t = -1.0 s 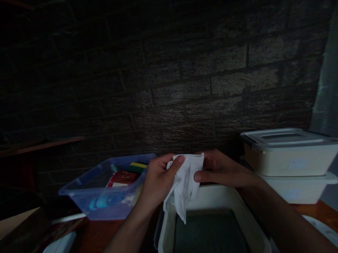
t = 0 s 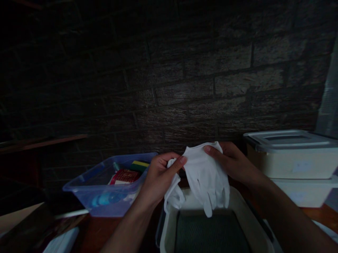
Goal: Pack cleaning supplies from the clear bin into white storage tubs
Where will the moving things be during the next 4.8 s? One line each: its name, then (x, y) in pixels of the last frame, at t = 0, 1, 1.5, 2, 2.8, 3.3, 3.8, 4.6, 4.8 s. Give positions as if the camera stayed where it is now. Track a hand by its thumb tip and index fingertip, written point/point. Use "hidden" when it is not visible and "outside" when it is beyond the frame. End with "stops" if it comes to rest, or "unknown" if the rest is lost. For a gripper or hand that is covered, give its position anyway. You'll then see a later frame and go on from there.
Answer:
white fabric glove: (206, 174) (196, 173) (196, 176) (204, 167) (207, 166) (201, 169) (199, 170) (205, 169) (209, 167)
white fabric glove: (173, 194) (172, 197) (174, 199) (179, 196) (172, 193) (173, 195) (173, 194) (181, 196) (175, 195)
left hand: (186, 159)/(185, 166) (181, 154)/(186, 157) (185, 157)/(189, 164) (193, 161)/(196, 169) (185, 160)/(185, 175) (190, 159)/(193, 167) (180, 154)/(184, 165) (195, 163)/(197, 170) (191, 162)/(189, 176)
right hand: (204, 149)/(200, 155) (205, 149)/(203, 163) (202, 160)/(198, 167) (202, 155)/(196, 154) (208, 150)/(204, 153) (206, 148)/(205, 164) (209, 144)/(210, 165) (201, 164)/(200, 165) (205, 159)/(204, 160)

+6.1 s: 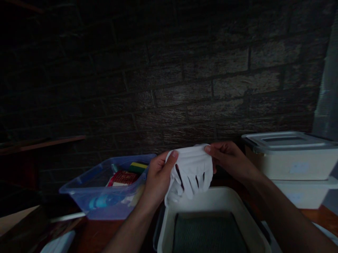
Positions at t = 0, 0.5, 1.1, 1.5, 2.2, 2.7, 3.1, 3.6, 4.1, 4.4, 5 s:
white fabric glove: (192, 165) (191, 166) (194, 163) (194, 161) (201, 163) (190, 161) (192, 161) (191, 214) (183, 205) (183, 197) (173, 195)
white fabric glove: (172, 192) (174, 197) (176, 196) (177, 191) (173, 197) (174, 195) (161, 196) (168, 208) (160, 209) (162, 208) hidden
left hand: (178, 154)/(182, 157) (182, 156)/(187, 159) (190, 161)/(191, 155) (187, 159)/(188, 153) (185, 156)/(188, 165) (184, 157)/(186, 160) (173, 154)/(177, 169) (201, 187)/(199, 186) (187, 174)/(184, 182) (186, 171)/(187, 176) (181, 171)/(184, 167)
right hand: (206, 148)/(206, 163) (199, 159)/(195, 162) (197, 156)/(195, 161) (199, 167)/(197, 168) (205, 165)/(204, 168) (204, 155)/(204, 169) (203, 155)/(203, 165) (203, 187)/(212, 194) (203, 169)/(208, 176) (199, 176)/(199, 180) (212, 159)/(217, 166)

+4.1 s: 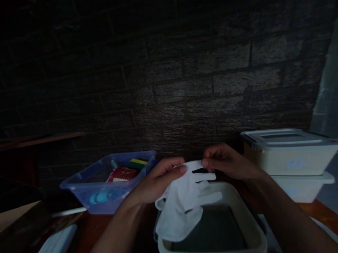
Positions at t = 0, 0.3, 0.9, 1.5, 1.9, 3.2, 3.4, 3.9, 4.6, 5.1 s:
white fabric glove: (183, 198) (183, 191) (173, 189) (175, 188) (169, 182) (163, 179) (162, 184) (175, 187) (173, 184) (182, 195)
white fabric glove: (161, 202) (162, 201) hidden hidden hidden (163, 207) (167, 209) (161, 207) (155, 204) (159, 209)
left hand: (187, 169)/(184, 177) (186, 166)/(187, 171) (181, 167)/(184, 163) (183, 166)/(185, 158) (176, 157)/(180, 150) (170, 152)/(172, 150) (174, 152)/(176, 151) (179, 156)/(183, 150) (186, 180)/(181, 160) (194, 177)/(185, 172)
right hand: (203, 164)/(208, 171) (199, 171)/(199, 175) (211, 155)/(216, 162) (198, 175)/(189, 173) (209, 159)/(213, 170) (211, 164)/(210, 167) (203, 171)/(193, 162) (198, 186)/(183, 166) (215, 160)/(208, 146) (209, 161)/(203, 149)

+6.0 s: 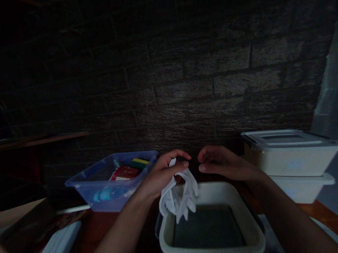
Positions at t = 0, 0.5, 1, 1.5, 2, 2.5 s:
white fabric glove: (186, 191) (197, 190) (192, 190) (207, 194) (209, 209) (213, 222)
white fabric glove: (169, 197) (162, 200) (158, 204) (168, 206) (166, 215) (174, 231)
left hand: (190, 165)/(190, 159) (188, 170)/(192, 165) (189, 190)/(190, 184) (192, 188)/(192, 185) (196, 204)/(192, 201) (226, 211)/(217, 213)
right hand: (200, 171)/(199, 162) (190, 178)/(197, 183) (190, 169)/(191, 174) (225, 184)/(232, 187) (222, 195)/(236, 206) (208, 192)/(216, 208)

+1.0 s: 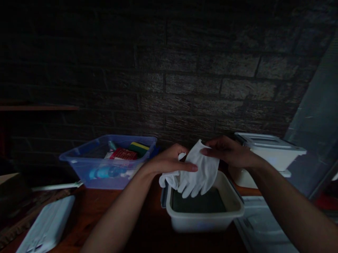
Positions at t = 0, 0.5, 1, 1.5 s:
white fabric glove: (200, 170) (209, 175) (207, 186) (212, 194)
white fabric glove: (169, 179) (176, 182) (171, 189) (182, 199)
left hand: (198, 170)/(196, 166) (198, 169)/(195, 168) (197, 183)/(192, 181) (224, 186)/(215, 189)
right hand: (204, 153)/(200, 158) (224, 168)/(228, 172) (219, 177)/(228, 186) (210, 173)/(214, 185)

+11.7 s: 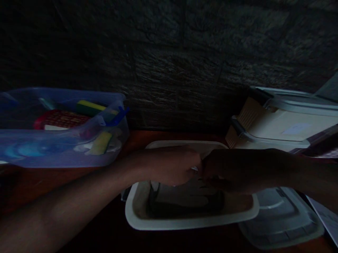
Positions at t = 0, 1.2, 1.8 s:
white fabric glove: (155, 186) (186, 134) (193, 131)
left hand: (191, 169)/(203, 172) (192, 97)/(188, 116) (196, 91)/(195, 101)
right hand: (212, 183)/(215, 195) (203, 132)/(193, 135) (219, 91)/(214, 116)

